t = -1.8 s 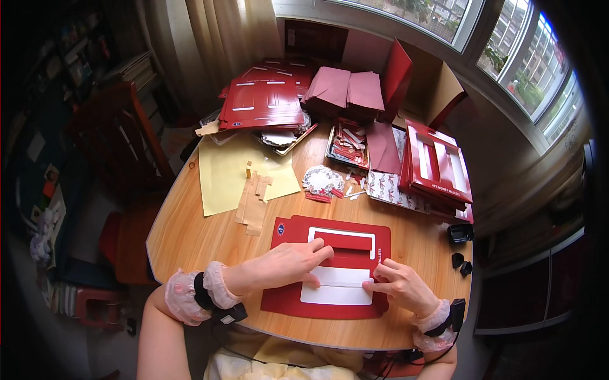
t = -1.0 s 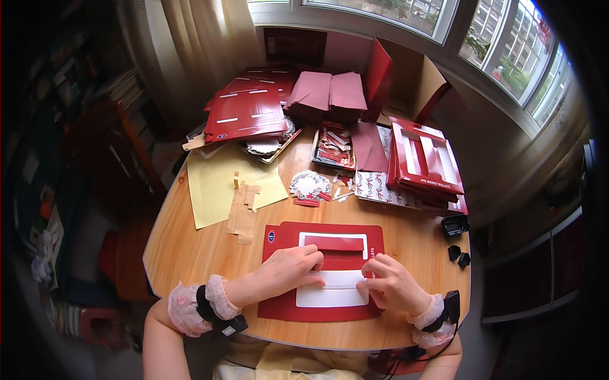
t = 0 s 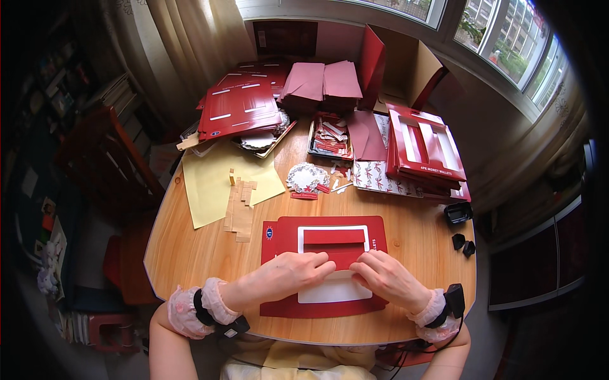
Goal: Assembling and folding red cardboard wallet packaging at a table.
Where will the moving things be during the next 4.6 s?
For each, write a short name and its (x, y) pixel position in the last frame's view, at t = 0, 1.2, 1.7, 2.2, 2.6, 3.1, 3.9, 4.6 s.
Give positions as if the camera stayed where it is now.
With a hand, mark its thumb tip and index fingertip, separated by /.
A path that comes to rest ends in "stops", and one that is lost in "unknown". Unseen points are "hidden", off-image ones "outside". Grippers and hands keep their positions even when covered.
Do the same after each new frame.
left hand: (321, 278)/(320, 271) (315, 297)/(339, 276) (306, 287)/(331, 281) (311, 288)/(328, 276) (312, 286)/(306, 265) (312, 290)/(309, 266) (311, 290)/(306, 269) (311, 290)/(304, 271)
right hand: (360, 277)/(356, 269) (360, 298)/(347, 275) (369, 294)/(364, 276) (368, 295)/(362, 277) (344, 297)/(321, 276) (353, 299)/(330, 277) (379, 294)/(363, 280) (386, 279)/(370, 268)

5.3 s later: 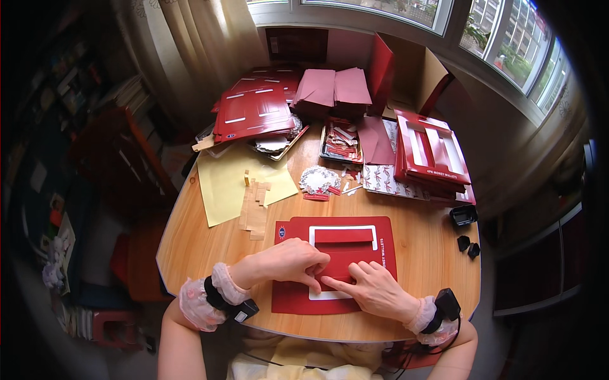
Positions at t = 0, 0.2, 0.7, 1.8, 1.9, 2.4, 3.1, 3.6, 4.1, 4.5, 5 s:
red cardboard wallet packaging: (336, 264) (335, 264) (334, 263) (330, 263) (330, 263) (318, 272) (345, 258) (348, 242) (349, 235) (353, 236) (346, 236)
left hand: (319, 292)/(311, 271) (315, 295)/(311, 272) (317, 294)/(309, 273) (291, 223)/(281, 213) (292, 224)/(281, 214) (298, 234)/(287, 222) (307, 224)/(303, 198) (297, 214)/(296, 196) (296, 209)/(297, 202) (300, 213)/(308, 207) (297, 212)/(299, 201)
right hand: (354, 290)/(326, 277) (354, 290)/(325, 279) (368, 290)/(353, 281) (416, 243)/(404, 226) (416, 243)/(404, 227) (384, 253)/(384, 250) (411, 227)/(409, 231) (417, 222)/(414, 227) (408, 229)/(407, 231) (414, 227)/(411, 228) (401, 242)/(391, 224)

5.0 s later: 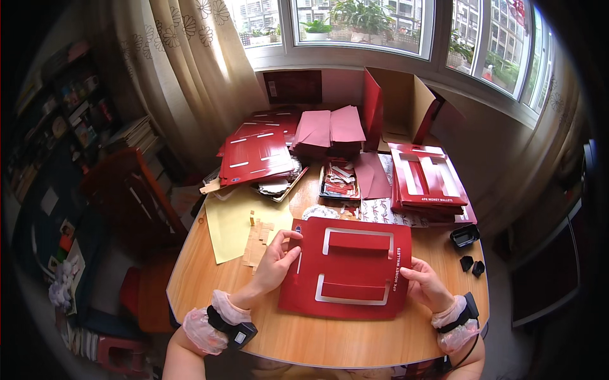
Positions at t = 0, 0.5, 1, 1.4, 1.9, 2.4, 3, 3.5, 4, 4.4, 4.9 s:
red cardboard wallet packaging: (347, 268) (351, 268) (356, 259) (352, 269) (351, 270) (345, 257) (347, 253) (343, 252) (356, 235) (353, 235) (344, 245)
left hand: (299, 249)/(301, 238) (301, 247)/(307, 243) (311, 258)/(314, 250) (311, 274)/(327, 272) (315, 273)/(329, 269) (300, 252)/(319, 253) (294, 244)/(315, 247) (301, 257)/(311, 244) (316, 288)/(316, 270) (319, 287)/(319, 273) (318, 285)/(315, 277)
right hand: (401, 270)/(391, 253) (403, 273)/(395, 257) (404, 271)/(397, 252) (401, 275)/(392, 258) (405, 271)/(389, 261) (424, 263)/(400, 256) (388, 297)/(386, 282) (388, 293)/(387, 280) (400, 275)/(400, 263) (397, 277)/(396, 266) (423, 263)/(427, 255)

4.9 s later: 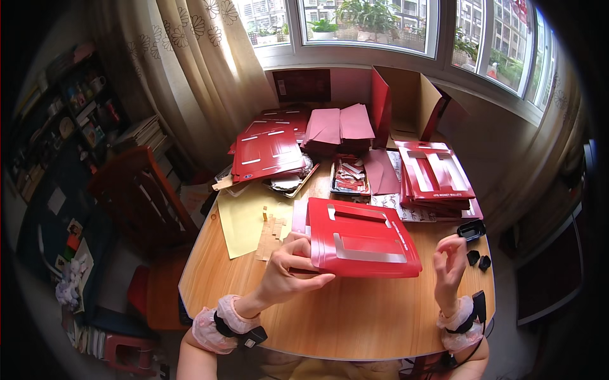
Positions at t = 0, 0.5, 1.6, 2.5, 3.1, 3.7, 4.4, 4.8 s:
red cardboard wallet packaging: (356, 237) (358, 240) (370, 240) (371, 245) (367, 243) (370, 239) (368, 240) (364, 241)
left hand: (330, 278)/(328, 269) (337, 285)/(332, 277) (343, 281)/(344, 265) (344, 282)/(345, 267) (343, 281)/(344, 266) (342, 275)/(338, 265) (347, 280)/(348, 264) (346, 277)/(348, 265)
right hand: (432, 255)/(435, 247) (355, 288)/(358, 265) (357, 282)/(356, 259) (357, 287)/(361, 262) (359, 281)/(359, 264) (360, 275)/(357, 261) (356, 276)/(355, 264) (354, 277)/(356, 265)

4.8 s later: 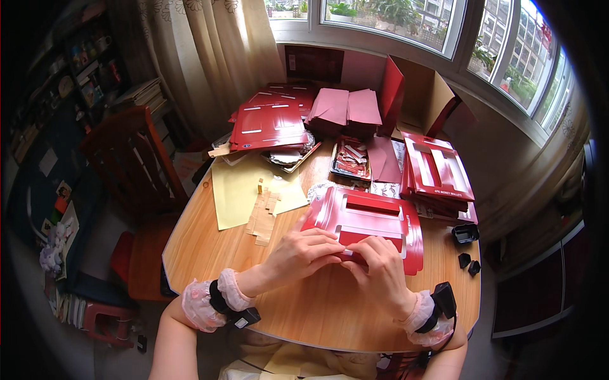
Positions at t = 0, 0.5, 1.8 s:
right hand: (347, 263)/(351, 251) (366, 267)/(372, 251) (352, 275)/(356, 258)

